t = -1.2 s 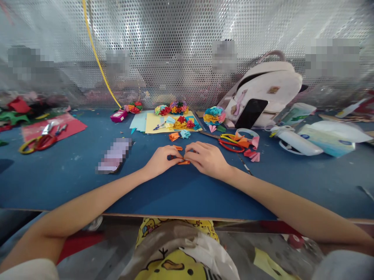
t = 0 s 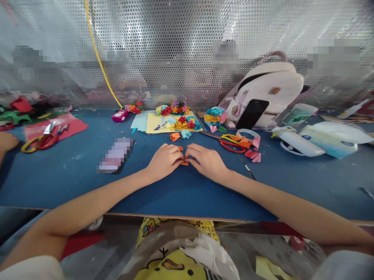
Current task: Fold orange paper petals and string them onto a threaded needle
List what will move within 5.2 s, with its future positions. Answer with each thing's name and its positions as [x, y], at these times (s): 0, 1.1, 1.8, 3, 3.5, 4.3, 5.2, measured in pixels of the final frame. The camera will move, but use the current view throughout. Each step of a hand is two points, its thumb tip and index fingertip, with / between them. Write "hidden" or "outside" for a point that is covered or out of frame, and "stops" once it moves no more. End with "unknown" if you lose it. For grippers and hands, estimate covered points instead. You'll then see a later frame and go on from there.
orange folded paper petal: [185, 163] [186, 161] [179, 151] [186, 157] [183, 164] stops
left hand: [183, 160]/[182, 161] [181, 159]/[183, 161] [175, 156]/[176, 152] [180, 158]/[183, 155] [180, 164]/[184, 160] [177, 163]/[183, 160] [181, 159]/[182, 158]

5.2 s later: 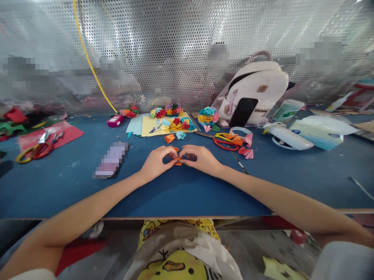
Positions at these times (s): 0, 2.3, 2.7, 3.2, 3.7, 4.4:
orange folded paper petal: [178, 162] [176, 152] [176, 156] [178, 159] [178, 164] [178, 165]
left hand: [176, 160]/[177, 159] [168, 137]/[168, 134] [173, 157]/[172, 157] [173, 162]/[173, 160] [176, 162]/[176, 163] [178, 166]/[172, 165]
right hand: [181, 161]/[180, 159] [179, 150]/[180, 151] [178, 154]/[179, 155] [178, 156]/[181, 157] [177, 160]/[181, 162] [177, 165]/[181, 164]

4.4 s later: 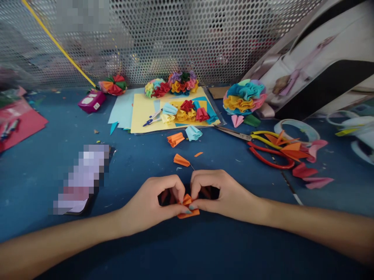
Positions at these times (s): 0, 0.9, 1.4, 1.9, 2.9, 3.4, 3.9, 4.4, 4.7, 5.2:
left hand: [189, 209]/[178, 206] [189, 202]/[184, 198] [179, 201]/[185, 198] [179, 192]/[187, 194] [187, 203]/[183, 201] [185, 196]/[180, 193] [187, 197]/[182, 197] [189, 199]/[186, 202] [188, 199]/[187, 203] [192, 208]/[191, 201]
right hand: [188, 208]/[195, 204] [188, 195]/[193, 200] [191, 196]/[195, 201] [191, 196]/[198, 201] [189, 199]/[197, 205] [186, 202]/[193, 205] [187, 201]/[199, 205] [187, 200]/[198, 205] [189, 200]/[201, 205] [192, 197]/[203, 205]

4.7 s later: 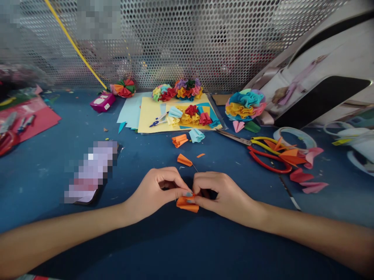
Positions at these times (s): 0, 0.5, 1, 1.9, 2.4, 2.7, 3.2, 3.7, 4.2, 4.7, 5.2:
orange folded paper petal: [188, 203] [190, 203] [189, 203] [190, 207] [189, 210] [190, 210] [190, 209] [190, 214] [189, 203] [187, 197] [187, 193]
thin metal needle: [195, 167] [195, 167] [195, 167] [195, 167] [195, 167] [195, 167] [195, 167] [205, 161] [211, 166] [196, 190] [195, 185]
left hand: [191, 193]/[190, 197] [194, 202]/[193, 195] [193, 200]/[185, 195] [189, 202]/[181, 195] [192, 206]/[181, 191] [194, 205]/[182, 192] [194, 204]/[190, 195] [189, 204]/[191, 208] [189, 194]/[188, 198] [184, 189]/[186, 193] [186, 187]/[185, 189]
right hand: [191, 196]/[202, 201] [194, 194]/[204, 201] [190, 194]/[195, 197] [187, 198]/[191, 198] [186, 200]/[188, 198] [187, 199]/[188, 198] [189, 187]/[193, 187] [215, 160]/[213, 161] [221, 170]/[222, 171] [204, 179]/[216, 177] [203, 180]/[197, 187]

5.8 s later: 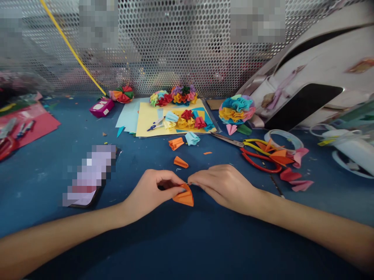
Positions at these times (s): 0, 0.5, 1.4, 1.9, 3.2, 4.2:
left hand: [184, 188]/[186, 190] [183, 189]/[179, 195] [180, 187]/[182, 195] [183, 190]/[178, 196] [192, 198]/[188, 193] [185, 190]/[184, 197]
right hand: [198, 179]/[193, 186] [201, 184]/[194, 192] [197, 181]/[192, 186] [195, 179]/[193, 182] [195, 182]/[195, 188] [194, 190]/[199, 197]

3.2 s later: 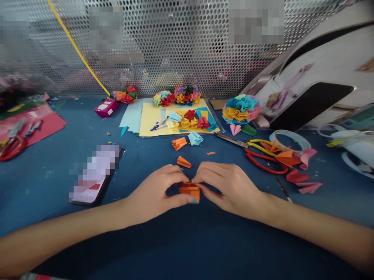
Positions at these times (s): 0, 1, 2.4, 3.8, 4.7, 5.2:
orange folded paper petal: [190, 192] [190, 199] stops
left hand: [196, 197]/[191, 193] [189, 190]/[187, 196] [187, 190]/[186, 195] [186, 191]/[190, 196] [186, 196]/[190, 200] [185, 190]/[190, 195]
right hand: [199, 181]/[198, 188] [197, 189]/[202, 197] [195, 187]/[203, 192] [196, 192]/[201, 194] [199, 200]/[200, 197] [197, 194]/[201, 196]

